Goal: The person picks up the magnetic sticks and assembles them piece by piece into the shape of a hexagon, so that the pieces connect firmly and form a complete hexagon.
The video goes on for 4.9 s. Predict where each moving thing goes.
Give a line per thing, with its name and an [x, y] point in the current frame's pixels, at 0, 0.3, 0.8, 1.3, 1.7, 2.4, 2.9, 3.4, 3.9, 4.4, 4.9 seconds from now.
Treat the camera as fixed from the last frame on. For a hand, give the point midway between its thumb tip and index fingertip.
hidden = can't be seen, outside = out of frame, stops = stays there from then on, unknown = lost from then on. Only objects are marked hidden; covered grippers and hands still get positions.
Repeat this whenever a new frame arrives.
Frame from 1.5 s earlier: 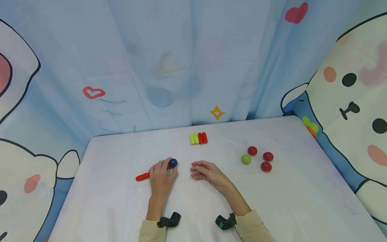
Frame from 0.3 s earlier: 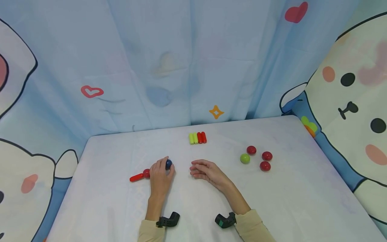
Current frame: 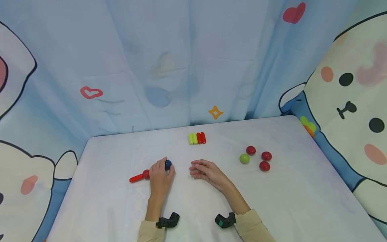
magnetic chain of red sticks with red and blue balls: [146, 174] [147, 174] [147, 174] [147, 174] [147, 174] [151, 171] [155, 171] stops
red magnetic stick: [203, 138] [203, 138] [203, 138] [204, 138] [209, 140] [209, 153] [196, 161] [193, 164] [192, 165] [191, 166] [188, 165]
left hand: [182, 160] [182, 160] [182, 160] [182, 160] [182, 160] [188, 162] [192, 164] stops
right hand: [204, 163] [204, 162] [209, 148] [213, 138] [218, 139] [220, 150] [208, 158] [203, 162] stops

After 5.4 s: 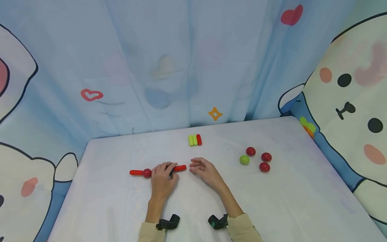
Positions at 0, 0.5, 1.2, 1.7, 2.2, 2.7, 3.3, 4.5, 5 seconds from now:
magnetic chain of red sticks with red and blue balls: [148, 173] [144, 174] [142, 180] [142, 185] stops
red magnetic stick: [180, 168] [177, 167] [171, 162] [169, 163] stops
left hand: [187, 165] [185, 164] [180, 163] [178, 163] stops
right hand: [201, 163] [201, 164] [201, 164] [201, 164] [201, 164] [202, 163] [203, 163] [258, 152] [247, 154]

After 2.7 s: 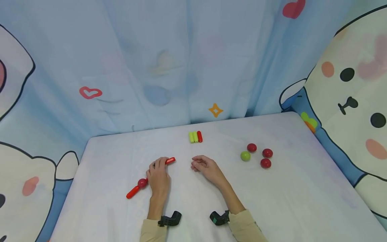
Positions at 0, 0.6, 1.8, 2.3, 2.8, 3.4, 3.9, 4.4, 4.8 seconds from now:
magnetic chain of red sticks with red and blue balls: [143, 183] [142, 183] [141, 183] [141, 183] [141, 183] [143, 180] [149, 179] stops
red magnetic stick: [170, 161] [170, 162] [169, 162] [169, 162] [169, 161] [173, 161] [181, 162] stops
green magnetic ball: [246, 156] [246, 156] [246, 156] [243, 155] [235, 153] [217, 152] [200, 157] [195, 161] [195, 161]
left hand: [179, 161] [178, 162] [178, 162] [178, 161] [178, 161] [184, 160] [190, 161] stops
right hand: [203, 160] [203, 160] [259, 148] [248, 150] [243, 150] [226, 150] [210, 156] [205, 160] [204, 160]

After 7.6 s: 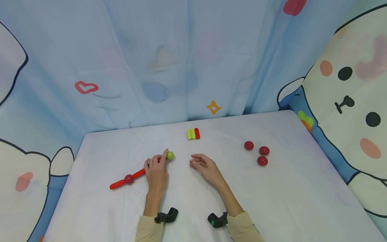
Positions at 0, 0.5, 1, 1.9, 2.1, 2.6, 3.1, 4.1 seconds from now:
red magnetic stick: [165, 159] [167, 161] [167, 163] [169, 165] [170, 165] [171, 165] [169, 164] hidden
green magnetic ball: [170, 155] [172, 157] [173, 158] [175, 160] [176, 160] [176, 161] [174, 159] [173, 158]
red magnetic stick: [197, 133] [197, 133] [197, 133] [201, 136] [202, 139] [199, 142] [187, 153] [183, 156]
left hand: [179, 154] [183, 155] [185, 156] [187, 158] [188, 158] [188, 159] [187, 157] [185, 156]
right hand: [202, 158] [203, 158] [206, 147] [209, 141] [212, 142] [210, 142] [199, 151] [196, 153]

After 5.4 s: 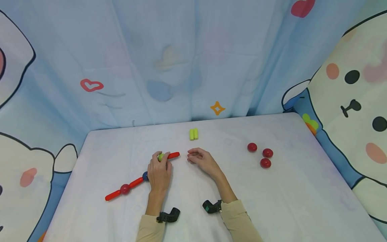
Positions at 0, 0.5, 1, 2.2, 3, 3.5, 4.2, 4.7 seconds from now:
red magnetic ball: [252, 147] [252, 147] [252, 147] [252, 147] [251, 146] [248, 144] [241, 141] [202, 143]
right hand: [199, 153] [199, 153] [211, 147] [243, 135] [256, 137] [257, 140] [249, 138] [212, 142]

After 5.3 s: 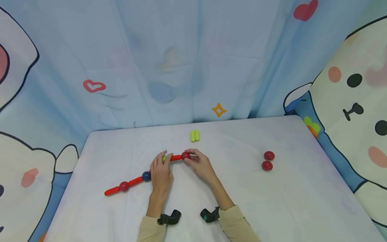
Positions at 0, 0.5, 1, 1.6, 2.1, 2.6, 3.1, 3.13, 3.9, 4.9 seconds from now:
magnetic chain of red sticks with red and blue balls: [125, 186] [123, 187] [123, 187] [119, 187] [116, 189] stops
green magnetic ball: [164, 159] [166, 158] hidden hidden [156, 163] stops
red magnetic ball: [186, 156] [185, 158] [185, 159] [182, 160] [179, 160] stops
lime green magnetic stick: [197, 136] [197, 136] [197, 136] [197, 136] [197, 136] [197, 136] [197, 136] [197, 136] [197, 133] [208, 149]
left hand: [183, 157] [188, 158] stops
right hand: [196, 154] [196, 155] [196, 155] [195, 155] [197, 154] [199, 153] [201, 152] [201, 152] [205, 139] [218, 149]

